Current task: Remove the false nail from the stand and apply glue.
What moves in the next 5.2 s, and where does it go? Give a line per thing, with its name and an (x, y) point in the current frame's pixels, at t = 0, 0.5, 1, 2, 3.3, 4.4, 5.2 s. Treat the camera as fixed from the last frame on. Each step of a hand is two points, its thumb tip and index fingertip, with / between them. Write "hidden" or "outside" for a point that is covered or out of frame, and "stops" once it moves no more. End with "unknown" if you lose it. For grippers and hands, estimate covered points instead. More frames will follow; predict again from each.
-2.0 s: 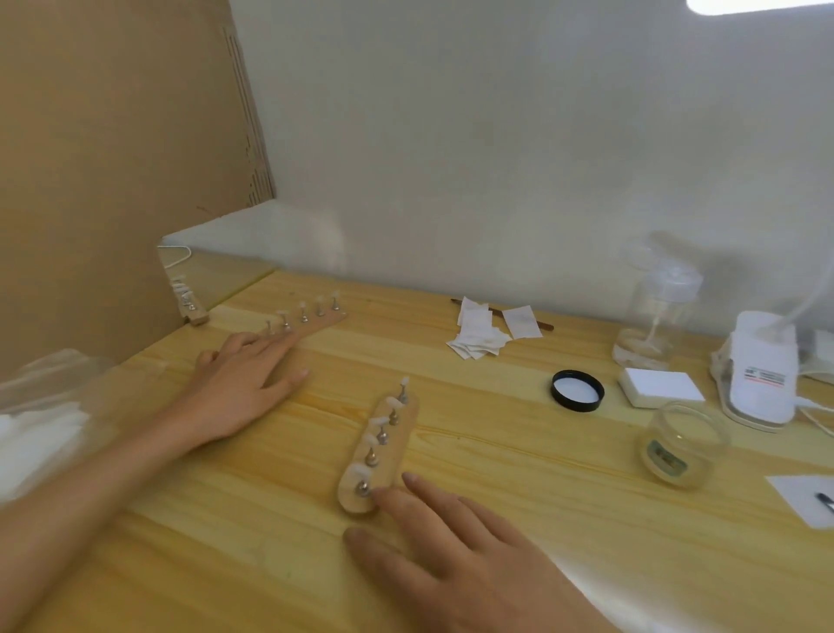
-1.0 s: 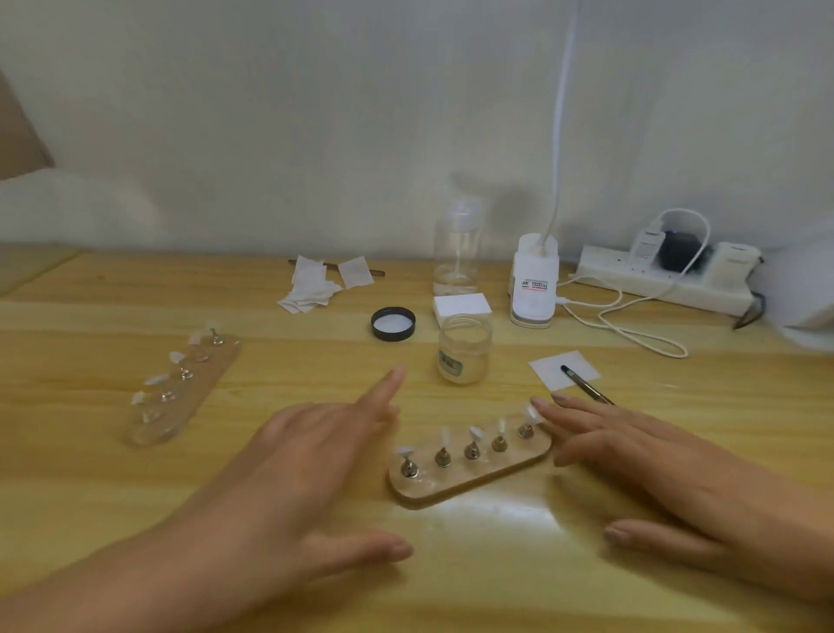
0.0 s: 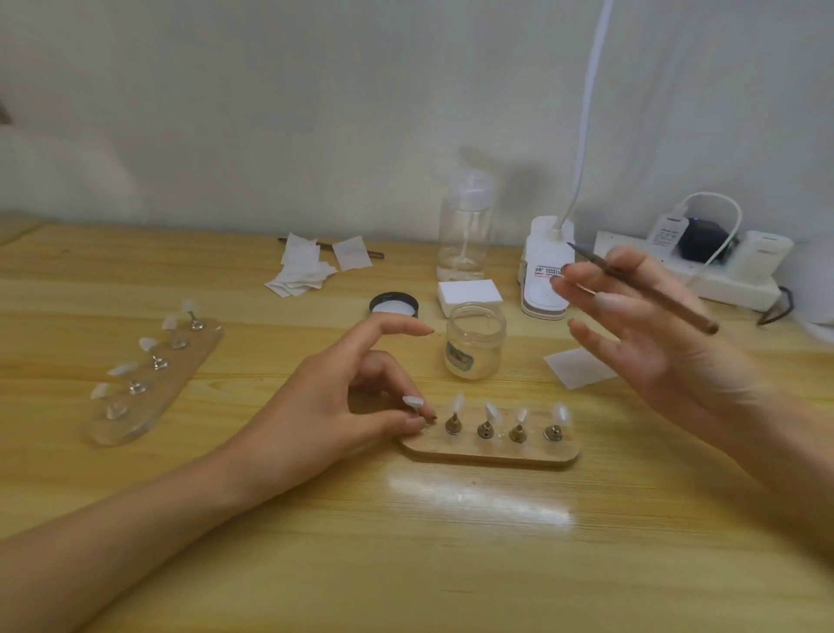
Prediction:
brown-handled nail brush: (644, 288) (596, 306) (666, 317) (636, 227) (539, 286) (565, 280) (551, 290)
translucent false nail on metal peg: (416, 406) (416, 416) (421, 430) (429, 258) (430, 297) (456, 313) (457, 322)
translucent false nail on metal peg: (456, 411) (455, 417) (458, 428) stops
left hand: (425, 420)/(433, 332) (425, 431)/(440, 328) (430, 443)/(459, 338) (450, 271)/(419, 198) (441, 302)/(429, 253) (456, 314)/(443, 259) (453, 321)/(448, 271)
right hand: (593, 302)/(600, 269) (566, 293)/(540, 301) (633, 299)/(603, 306) (604, 214)/(556, 217) (519, 283)/(532, 302) (583, 267)/(588, 287) (566, 274)/(574, 294)

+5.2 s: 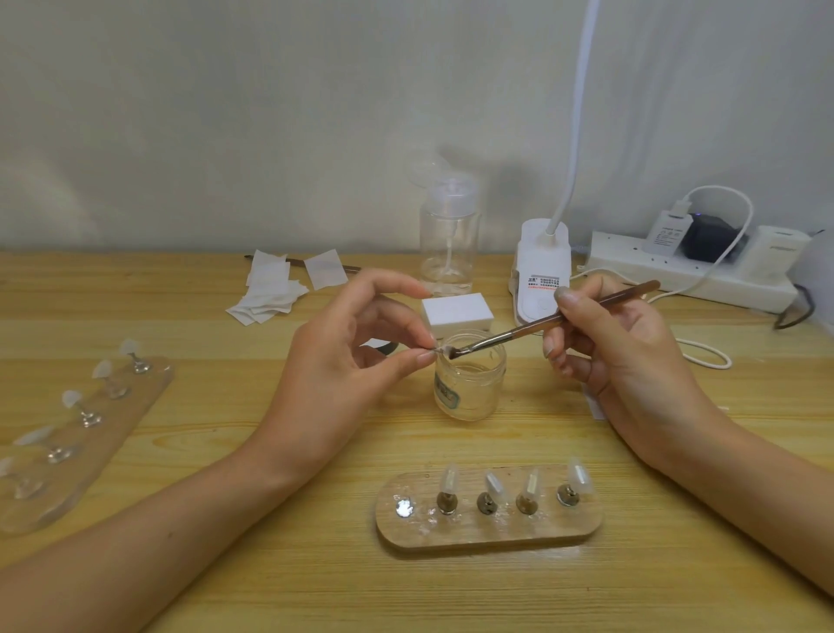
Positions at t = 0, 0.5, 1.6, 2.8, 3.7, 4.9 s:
left hand: (437, 350)/(428, 292) (436, 350)/(430, 296) (437, 355)/(432, 289) (448, 374)/(437, 298) (437, 357)/(444, 292) (437, 357)/(447, 293)

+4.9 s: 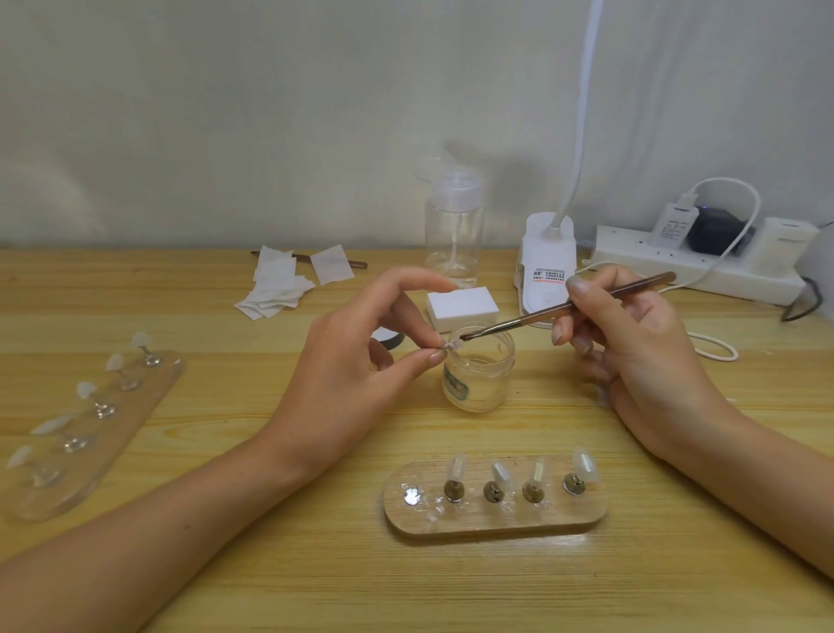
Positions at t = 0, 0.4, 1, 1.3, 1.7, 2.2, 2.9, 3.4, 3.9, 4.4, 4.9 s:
brown-handled nail brush: (568, 307) (569, 303) (569, 304) (569, 308) (631, 294) (649, 301) (570, 302) (563, 309) (572, 301) stops
left hand: (443, 349)/(452, 285) (443, 348)/(449, 284) (455, 355)/(445, 283) (460, 360)/(445, 284) (452, 359)/(445, 284) (454, 357)/(446, 283) (446, 349)/(449, 285) stops
right hand: (577, 273)/(586, 300) (581, 270)/(589, 298) (581, 271)/(588, 299) (577, 273)/(589, 300) (624, 262)/(655, 290) (630, 289)/(635, 272) (594, 265)/(586, 295) (582, 265)/(586, 301) (593, 262)/(589, 298) (587, 264)/(589, 299) (588, 268)/(584, 300)

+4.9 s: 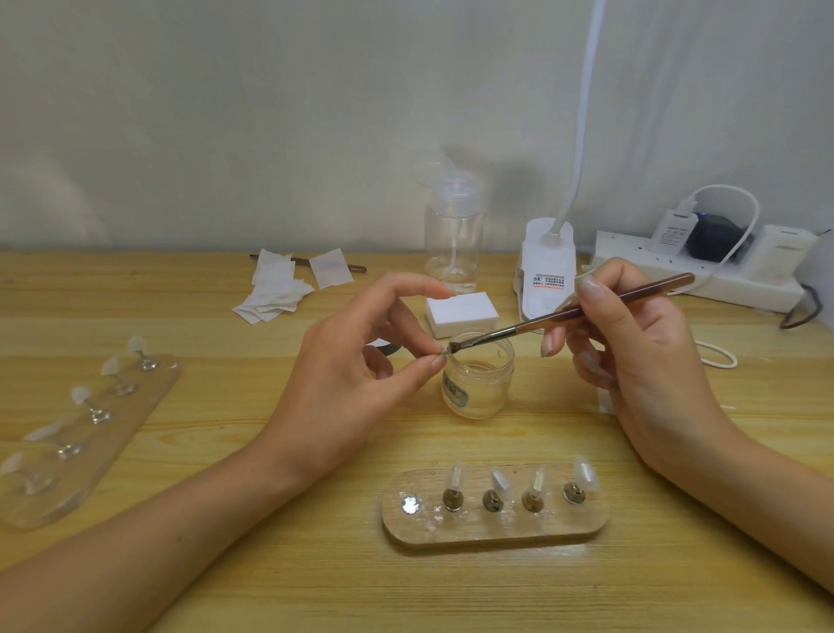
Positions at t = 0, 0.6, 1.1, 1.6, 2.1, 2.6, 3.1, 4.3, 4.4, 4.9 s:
brown-handled nail brush: (572, 312) (579, 309) (578, 314) (582, 314) (591, 312) (581, 311) (578, 317) (580, 314) (581, 314) (594, 304)
translucent false nail on metal peg: (450, 348) (448, 349) (450, 349) (451, 348) (451, 350) (451, 351) (453, 353) (449, 351) (449, 351) (421, 268)
left hand: (446, 353)/(450, 290) (455, 361)/(445, 277) (456, 362)/(435, 268) (449, 357)/(443, 283) (444, 355)/(448, 284) (445, 353)/(452, 285) (446, 352)/(453, 288) (445, 351)/(448, 285) (445, 351)/(448, 288) (423, 286)/(392, 197)
right hand: (589, 275)/(585, 307) (596, 265)/(593, 306) (588, 276)/(589, 310) (592, 279)/(593, 310) (600, 272)/(602, 306) (595, 272)/(597, 307) (588, 280)/(590, 310) (592, 278)/(590, 310) (592, 280)/(590, 311) (602, 270)/(604, 303)

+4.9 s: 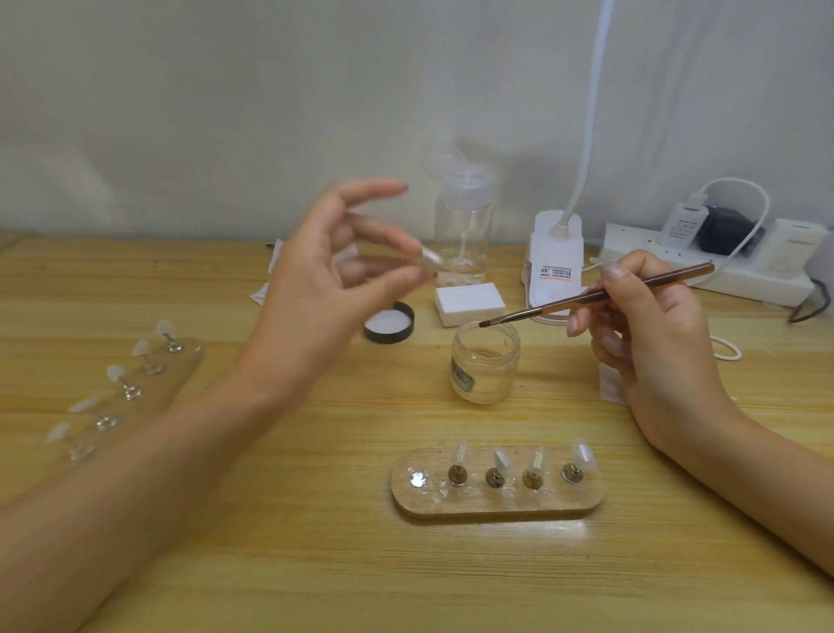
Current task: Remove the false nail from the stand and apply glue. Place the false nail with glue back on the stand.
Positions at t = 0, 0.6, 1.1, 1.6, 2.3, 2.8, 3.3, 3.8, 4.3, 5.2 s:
brown-handled nail brush: (597, 295) (598, 298) (597, 296) (607, 295) (604, 306) (592, 305) (581, 304) (570, 302) (594, 297) (578, 296)
translucent false nail on metal peg: (430, 258) (424, 472) (404, 454) (419, 454) stops
translucent false nail on metal peg: (460, 462) (459, 459) (453, 454) (464, 447) (470, 445) (460, 389) (450, 338) (441, 291) (456, 318) (462, 331)
left hand: (432, 275)/(404, 190) (438, 482)/(437, 326) (414, 462)/(407, 331) (466, 508)/(459, 325) (476, 461)/(501, 354) unknown
right hand: (606, 261)/(606, 293) (606, 258)/(616, 291) (605, 260)/(613, 291) (619, 256)/(622, 285) (595, 271)/(585, 308) unknown

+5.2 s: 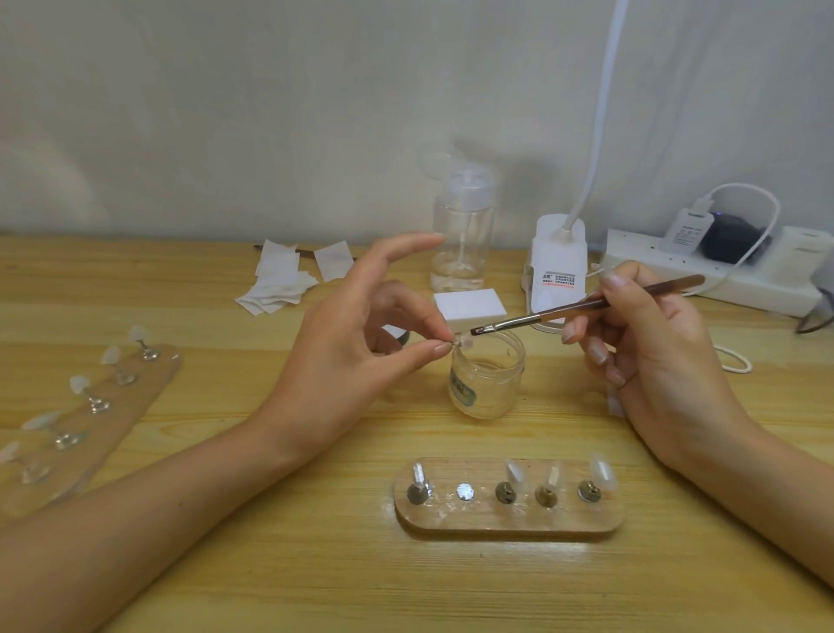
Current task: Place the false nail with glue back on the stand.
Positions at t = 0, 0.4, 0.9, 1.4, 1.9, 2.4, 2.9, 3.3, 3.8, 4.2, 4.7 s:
brown-handled nail brush: (588, 305) (580, 309) (583, 307) (585, 307) (591, 310) (592, 307) (610, 299) (603, 311) (615, 304) (618, 306) (607, 286)
left hand: (452, 340)/(442, 235) (451, 338)/(450, 233) (452, 337)/(455, 238) (453, 344)/(458, 251) (455, 349)/(463, 251) (467, 353)/(468, 266) (473, 361)/(460, 276) (475, 367)/(459, 271) (475, 368)/(462, 275) (477, 369)/(463, 276) (454, 347)/(451, 265)
right hand: (606, 265)/(605, 301) (600, 269)/(598, 302) (605, 267)/(601, 301) (601, 266)/(605, 304) (601, 268)/(606, 302) (603, 271)/(607, 304) (619, 265)/(633, 302) (609, 270)/(621, 306) (622, 266)/(633, 302) (626, 267)/(636, 302) (596, 277)/(561, 276)

